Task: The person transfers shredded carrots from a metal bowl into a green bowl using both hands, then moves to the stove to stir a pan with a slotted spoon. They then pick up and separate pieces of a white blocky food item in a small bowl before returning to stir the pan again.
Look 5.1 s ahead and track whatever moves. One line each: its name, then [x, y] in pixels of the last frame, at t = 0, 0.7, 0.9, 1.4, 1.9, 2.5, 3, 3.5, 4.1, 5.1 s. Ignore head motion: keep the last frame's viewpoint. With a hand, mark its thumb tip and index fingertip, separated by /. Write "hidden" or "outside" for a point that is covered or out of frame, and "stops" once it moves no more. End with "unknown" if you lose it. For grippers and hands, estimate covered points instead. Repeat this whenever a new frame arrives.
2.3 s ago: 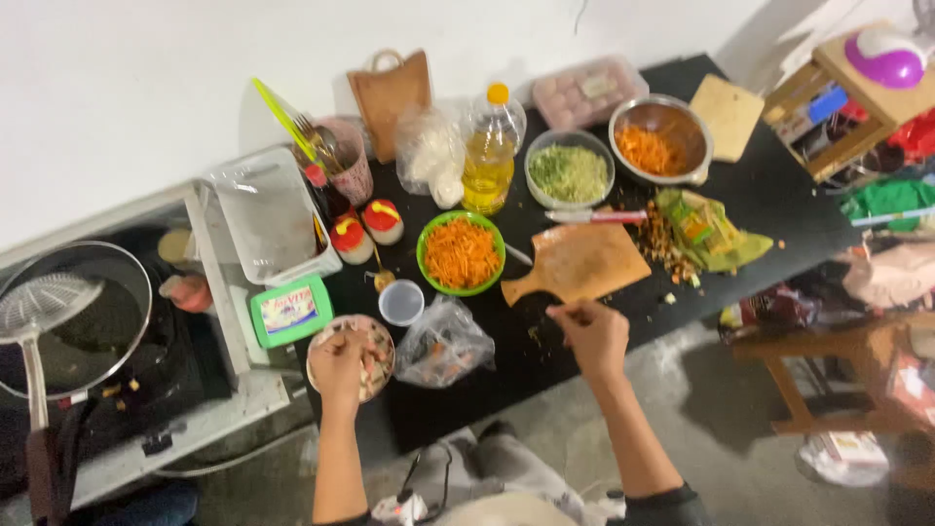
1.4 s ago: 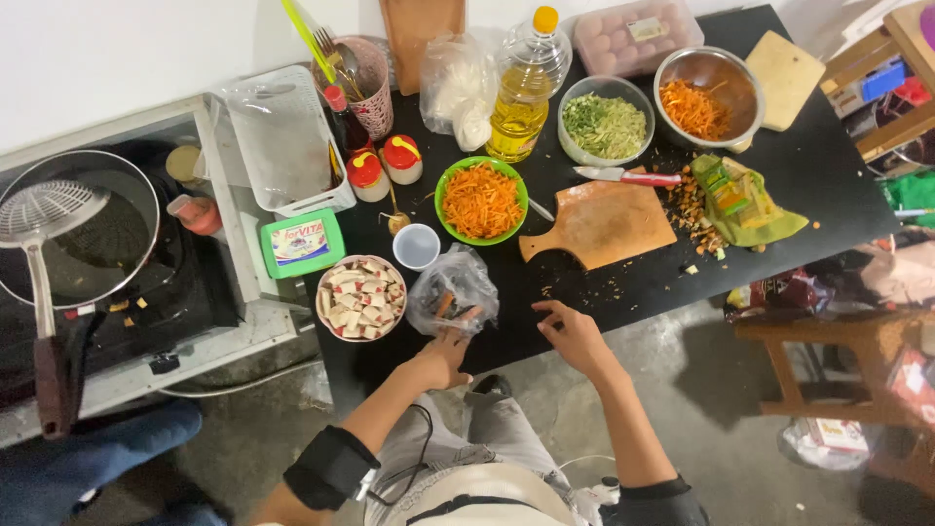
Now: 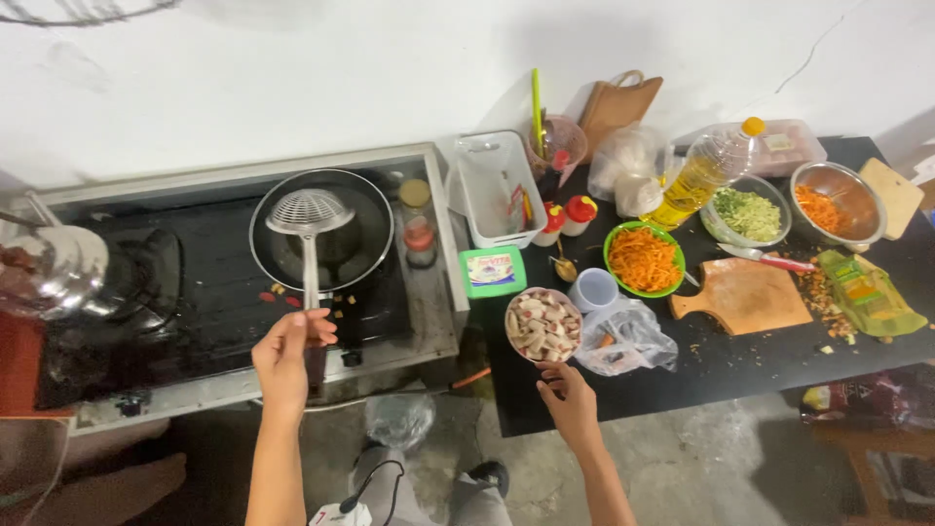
metal slotted spoon with dark handle: [310, 263] [316, 270] [320, 265] [317, 268] [329, 269] [320, 272] [314, 252] [324, 271] [319, 260] [345, 246]
black frying pan: [321, 231] [321, 231] [321, 231] [321, 231] [313, 232] [309, 231] stops
left hand: [302, 317]/[325, 316] [232, 307]/[245, 325] [200, 292]/[223, 307] [308, 368]/[325, 370] [326, 363]/[341, 368] [327, 366]/[340, 370] [326, 365]/[341, 368] [327, 363]/[340, 367] [304, 332]/[321, 329] [223, 301]/[233, 328]
right hand: [540, 382]/[542, 363] [322, 350]/[360, 329] [324, 357]/[354, 325] [332, 353]/[352, 341] [372, 340]/[386, 303] [364, 346]/[377, 315] [351, 315]/[365, 289] [368, 340]/[379, 309] [360, 324]/[371, 293] [376, 321]/[389, 296]

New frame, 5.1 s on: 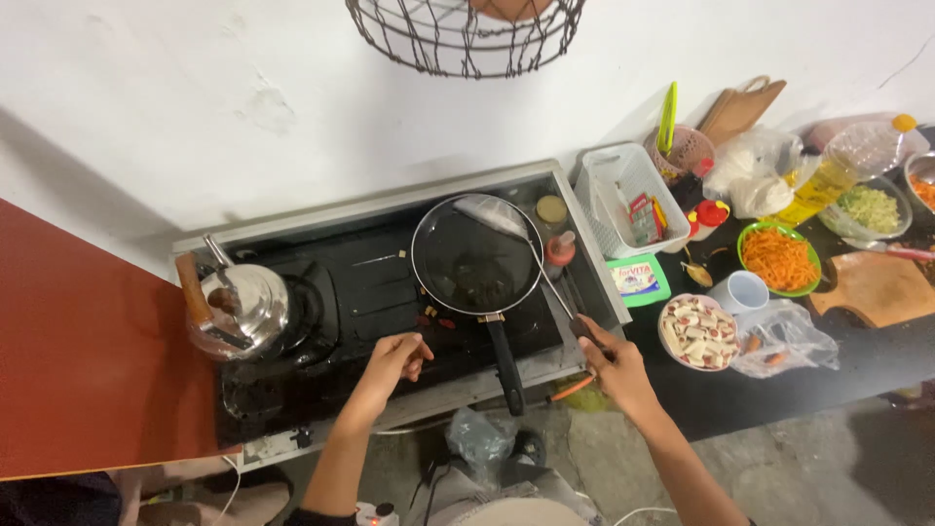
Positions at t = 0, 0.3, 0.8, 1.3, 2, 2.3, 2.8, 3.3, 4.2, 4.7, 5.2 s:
metal slotted spoon with dark handle: [544, 272] [544, 266] [547, 264] [542, 273] [523, 281] [508, 288] [497, 293] [386, 308] [387, 327] stops
left hand: [418, 333]/[427, 358] [416, 335]/[429, 359] [393, 329]/[408, 349] [357, 312]/[378, 325] [524, 354]/[527, 370] [523, 343]/[536, 364] [497, 347]/[507, 356] [393, 374]/[404, 374] [398, 410]/[383, 390] [389, 415]/[374, 396] [372, 359]/[349, 360]
right hand: [579, 342]/[580, 316] [580, 338]/[587, 307] [579, 334]/[578, 311] [572, 331]/[569, 311] [549, 329]/[547, 356] [530, 333]/[530, 369] [509, 330]/[492, 365] [532, 363]/[526, 369] [515, 392]/[530, 377] [513, 404]/[525, 378] [528, 395]/[542, 372]

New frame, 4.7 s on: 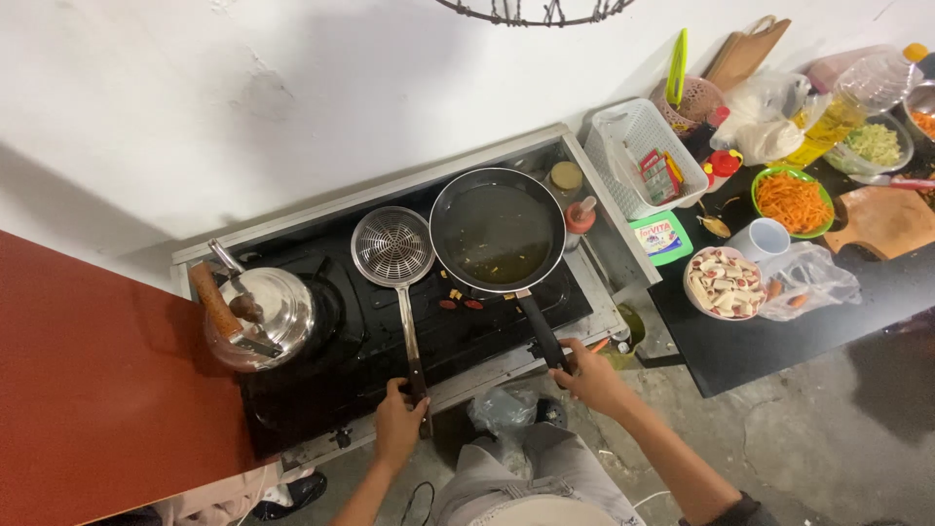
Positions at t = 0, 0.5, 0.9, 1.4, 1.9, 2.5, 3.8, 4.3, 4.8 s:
left hand: [427, 399]/[408, 381] [407, 345]/[381, 348] [421, 304]/[428, 300] [535, 308]/[538, 305] [666, 278]/[661, 271] [670, 277]/[666, 273] [736, 235]/[733, 232] [698, 237]/[694, 235] [695, 250]/[692, 251]
right hand: [551, 373]/[558, 346] [568, 363]/[577, 339] [733, 318]/[739, 328] [837, 305]/[852, 283] [828, 267]/[828, 275] [801, 279]/[794, 267] [848, 284]/[840, 268] [764, 282]/[755, 270] [744, 275]/[744, 264]

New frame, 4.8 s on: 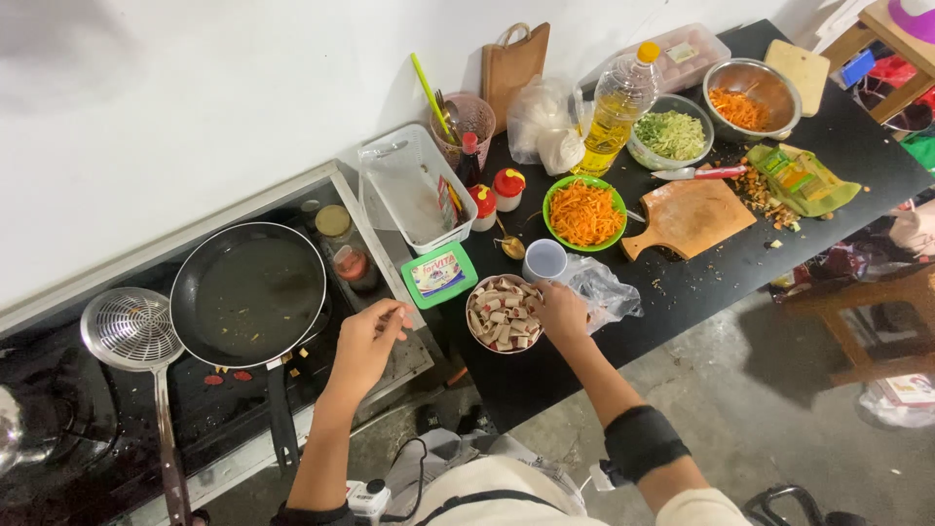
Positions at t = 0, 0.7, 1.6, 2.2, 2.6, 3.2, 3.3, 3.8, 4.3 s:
small white food strip: hidden hidden hidden hidden hidden [486, 310] [481, 305] [360, 256] [290, 285]
left hand: [401, 312]/[408, 310] [411, 322]/[418, 318] [420, 335]/[422, 328] [411, 334]/[415, 329] [478, 326]/[473, 300] [483, 315]/[480, 308] [478, 314]/[475, 304] [330, 283]/[320, 269] [208, 379]/[210, 371]
right hand: [534, 301]/[535, 288] [532, 297]/[538, 294] [540, 310]/[539, 296] [535, 299]/[538, 293] [521, 303]/[523, 297] [492, 316]/[493, 307] [486, 313]/[488, 305] [374, 253]/[375, 247] [298, 280]/[292, 287]

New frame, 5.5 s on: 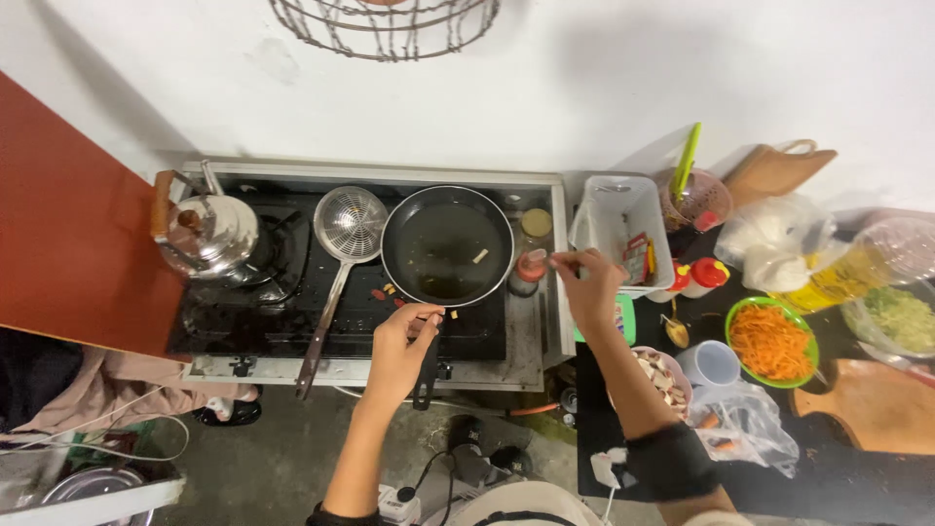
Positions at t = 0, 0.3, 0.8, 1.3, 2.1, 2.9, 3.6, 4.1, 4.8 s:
left hand: [437, 319]/[441, 308] [453, 324]/[458, 320] [441, 323]/[453, 333] [476, 331]/[484, 341] [561, 316]/[568, 328] [637, 404]/[658, 363] [622, 389]/[655, 361] [641, 373]/[666, 366] [630, 355]/[640, 357]
right hand: [555, 263]/[555, 260] [630, 300]/[638, 297] [713, 369]/[721, 373] [716, 411]/[721, 406] [746, 448]/[751, 443] [633, 424]/[676, 374] [628, 414]/[665, 370] [649, 369]/[662, 369] [655, 384]/[664, 382]

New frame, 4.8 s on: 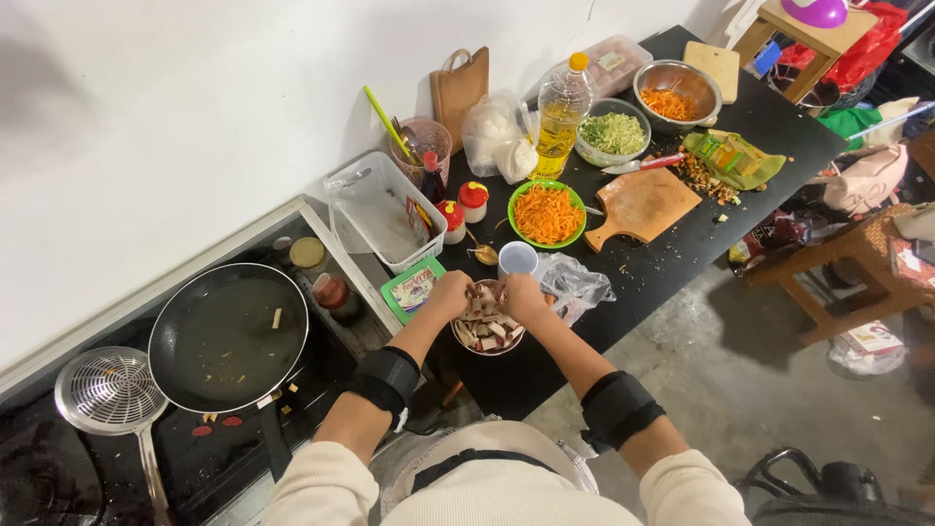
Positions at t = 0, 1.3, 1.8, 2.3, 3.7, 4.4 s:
left hand: [464, 297]/[473, 292] [473, 306]/[472, 297] [489, 316]/[485, 307] [487, 315]/[481, 306] [479, 311]/[474, 305] [493, 319]/[492, 313]
right hand: [494, 304]/[499, 298] [489, 315]/[489, 297] [495, 317]/[498, 304] [496, 312]/[498, 303] [524, 313]/[519, 308] [509, 336]/[498, 323]

